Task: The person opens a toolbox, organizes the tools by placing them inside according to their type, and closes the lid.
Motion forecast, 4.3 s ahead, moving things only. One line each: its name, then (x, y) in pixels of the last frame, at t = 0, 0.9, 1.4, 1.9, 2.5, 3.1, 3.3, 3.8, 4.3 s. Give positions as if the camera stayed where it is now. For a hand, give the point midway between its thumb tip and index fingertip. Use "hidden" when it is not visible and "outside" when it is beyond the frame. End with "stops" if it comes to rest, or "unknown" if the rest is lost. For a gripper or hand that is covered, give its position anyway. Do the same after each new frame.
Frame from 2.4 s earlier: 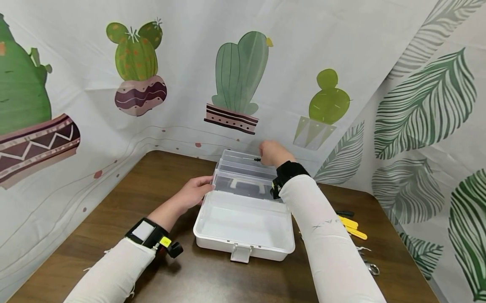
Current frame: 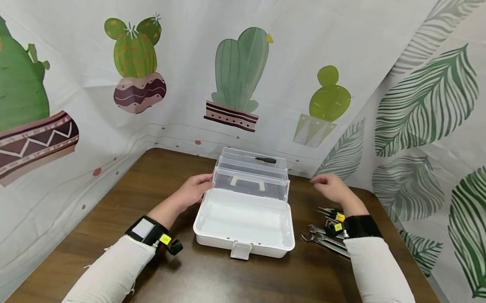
small dark-handled screwdriver: (336, 210) (335, 208) (336, 206) (336, 207) (336, 207) (336, 207) (336, 208) (339, 204) (345, 199)
right hand: (309, 183) (335, 207) (336, 208) (336, 209) (337, 209) (337, 210) (337, 210) (338, 208) (343, 202)

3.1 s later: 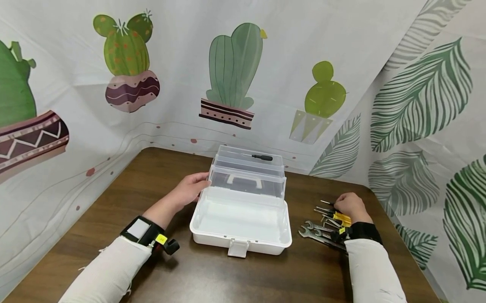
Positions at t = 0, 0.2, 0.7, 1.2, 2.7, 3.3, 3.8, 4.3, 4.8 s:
small dark-handled screwdriver: (333, 204) (332, 204) (335, 201) (342, 195) (290, 140) (262, 148) (254, 155) stops
right hand: (333, 206) (333, 206) (335, 204) (340, 198) (289, 143) (263, 149) (256, 155) stops

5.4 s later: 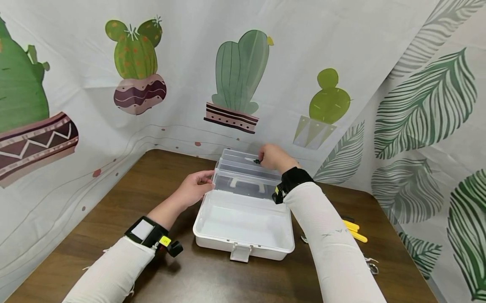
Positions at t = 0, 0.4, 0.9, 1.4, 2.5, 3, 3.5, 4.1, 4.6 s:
right hand: (259, 162) (261, 162) (259, 162) (275, 169) (333, 214) stops

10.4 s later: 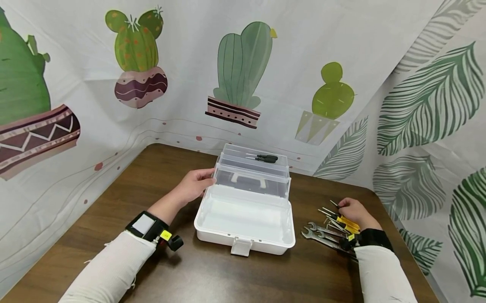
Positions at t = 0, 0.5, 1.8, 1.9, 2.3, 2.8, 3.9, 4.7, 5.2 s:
small dark-handled screwdriver: (339, 206) (339, 206) (339, 202) (338, 198) (333, 178) (315, 157) (259, 155) stops
right hand: (337, 208) (337, 208) (337, 204) (336, 201) (329, 180) (312, 160) (259, 156) (255, 156) (255, 158)

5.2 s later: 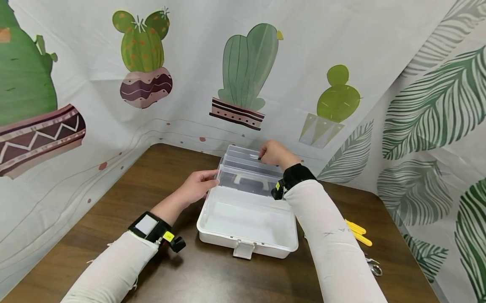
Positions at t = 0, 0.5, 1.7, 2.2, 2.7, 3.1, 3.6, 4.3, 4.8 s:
right hand: (259, 160) (259, 160) (260, 160) (260, 161) (279, 171) (306, 189) (337, 207) (341, 215) (338, 218)

